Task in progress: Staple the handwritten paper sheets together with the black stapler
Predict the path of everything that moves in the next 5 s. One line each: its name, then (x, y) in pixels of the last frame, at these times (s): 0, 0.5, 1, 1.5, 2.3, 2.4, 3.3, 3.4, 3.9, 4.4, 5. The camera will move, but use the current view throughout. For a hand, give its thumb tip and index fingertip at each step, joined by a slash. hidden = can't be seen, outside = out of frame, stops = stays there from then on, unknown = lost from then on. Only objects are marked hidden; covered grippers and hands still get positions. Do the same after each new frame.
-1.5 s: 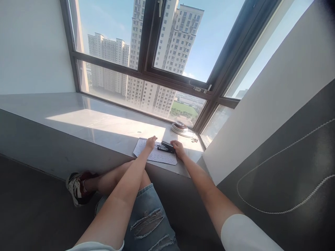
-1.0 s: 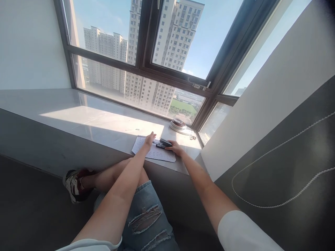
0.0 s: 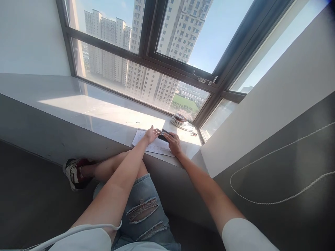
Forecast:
left hand: (154, 123)/(159, 128) (159, 129)/(159, 128) (160, 125)/(159, 124) (169, 133)/(164, 134) (168, 131)/(167, 136) (168, 130)/(168, 136) (141, 129)/(138, 124) (141, 130)/(139, 125) (139, 128)/(138, 125) (136, 124)/(138, 125) (148, 122)/(151, 122)
right hand: (170, 139)/(162, 135) (169, 138)/(166, 134) (164, 140)/(165, 141) (167, 138)/(165, 132) (169, 137)/(167, 133) (169, 137)/(167, 133) (180, 140)/(178, 139) (181, 140)/(179, 138) (181, 142)/(178, 140) (180, 141)/(177, 139) (182, 135)/(179, 136)

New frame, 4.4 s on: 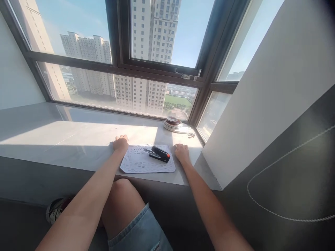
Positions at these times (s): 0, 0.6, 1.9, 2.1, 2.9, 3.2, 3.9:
black stapler: (160, 154) (160, 154) (160, 153) (160, 153) (159, 155) (168, 157) (166, 155)
left hand: (124, 142)/(128, 142) (137, 137)/(141, 136) (148, 153)/(151, 151) (146, 152)/(147, 149) (153, 154)/(152, 148) (139, 143)/(139, 149) (142, 145)/(135, 154)
right hand: (178, 150)/(175, 147) (178, 143)/(175, 145) (162, 157)/(161, 151) (162, 156)/(160, 151) (161, 157)/(159, 151) (169, 160)/(168, 155) (172, 151)/(168, 148)

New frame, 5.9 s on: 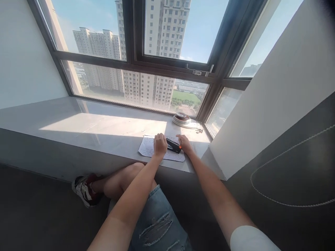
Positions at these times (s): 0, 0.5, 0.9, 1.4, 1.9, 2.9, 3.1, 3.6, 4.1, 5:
black stapler: (173, 146) (172, 144) (192, 145) (192, 145) (187, 147) (186, 146) stops
left hand: (162, 138)/(165, 140) (164, 146)/(163, 141) (166, 147)/(164, 142) (177, 152)/(177, 149) (178, 154)/(182, 152) (179, 155)/(183, 152) (180, 156)/(183, 152) stops
right hand: (178, 138)/(174, 138) (169, 146)/(169, 141) (190, 144)/(191, 140) (191, 146)/(190, 142) (187, 148)/(185, 143) (187, 144)/(184, 141) (187, 144)/(184, 141) (186, 144)/(184, 140) stops

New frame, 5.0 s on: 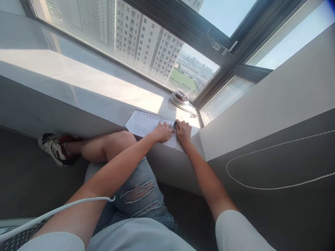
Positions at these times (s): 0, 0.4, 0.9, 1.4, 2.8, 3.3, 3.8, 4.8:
black stapler: (176, 125) (176, 126) (179, 125) (183, 123) (162, 124) (163, 120) (161, 120) (165, 122)
left hand: (171, 135)/(173, 132) (171, 135)/(173, 132) (171, 134)/(172, 130) (165, 123)/(169, 123) (150, 109)/(155, 112) (153, 108)/(155, 109) (156, 110)/(156, 111) (164, 109)/(164, 114)
right hand: (177, 125)/(176, 120) (176, 126)/(174, 123) (179, 126)/(181, 122) (184, 121)/(185, 122) (172, 120)/(168, 119) (165, 124)/(162, 117) (166, 124)/(158, 119) (166, 121)/(166, 114)

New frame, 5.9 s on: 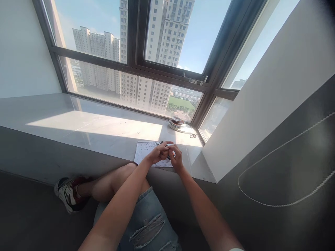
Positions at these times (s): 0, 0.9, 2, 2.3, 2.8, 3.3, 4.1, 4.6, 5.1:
black stapler: (166, 153) (166, 153) (166, 153) (166, 150) (166, 149) (165, 148) (168, 140) stops
small strip of staples: (168, 145) (174, 132) (180, 138) (181, 139) (181, 139) (181, 139) (181, 139) hidden hidden
left hand: (169, 149)/(173, 144) (165, 139)/(167, 139) (156, 132)/(156, 135) (138, 135)/(137, 130) (139, 135)/(141, 132) (138, 135)/(141, 136) (144, 134)/(144, 135) (161, 131)/(163, 134) (164, 137)/(166, 136)
right hand: (170, 149)/(166, 149) (173, 132)/(176, 134) (176, 135)/(176, 136) (166, 149)/(163, 143) (164, 147)/(160, 141) (164, 149)/(160, 138) (168, 141)/(167, 136) stops

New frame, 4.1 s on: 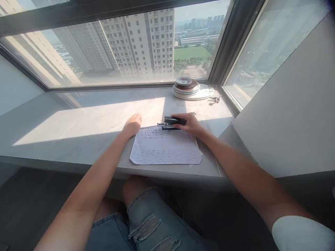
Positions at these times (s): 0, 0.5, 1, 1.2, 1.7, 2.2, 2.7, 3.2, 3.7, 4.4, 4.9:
left hand: (140, 119)/(140, 122) (160, 112)/(164, 114) (167, 120)/(169, 116) (167, 122)/(168, 119) (167, 122)/(167, 120) (168, 122)/(166, 120) (167, 121)/(166, 120) (167, 121)/(167, 120) (167, 121)/(166, 120) (165, 122)/(164, 121) (161, 123)/(160, 121)

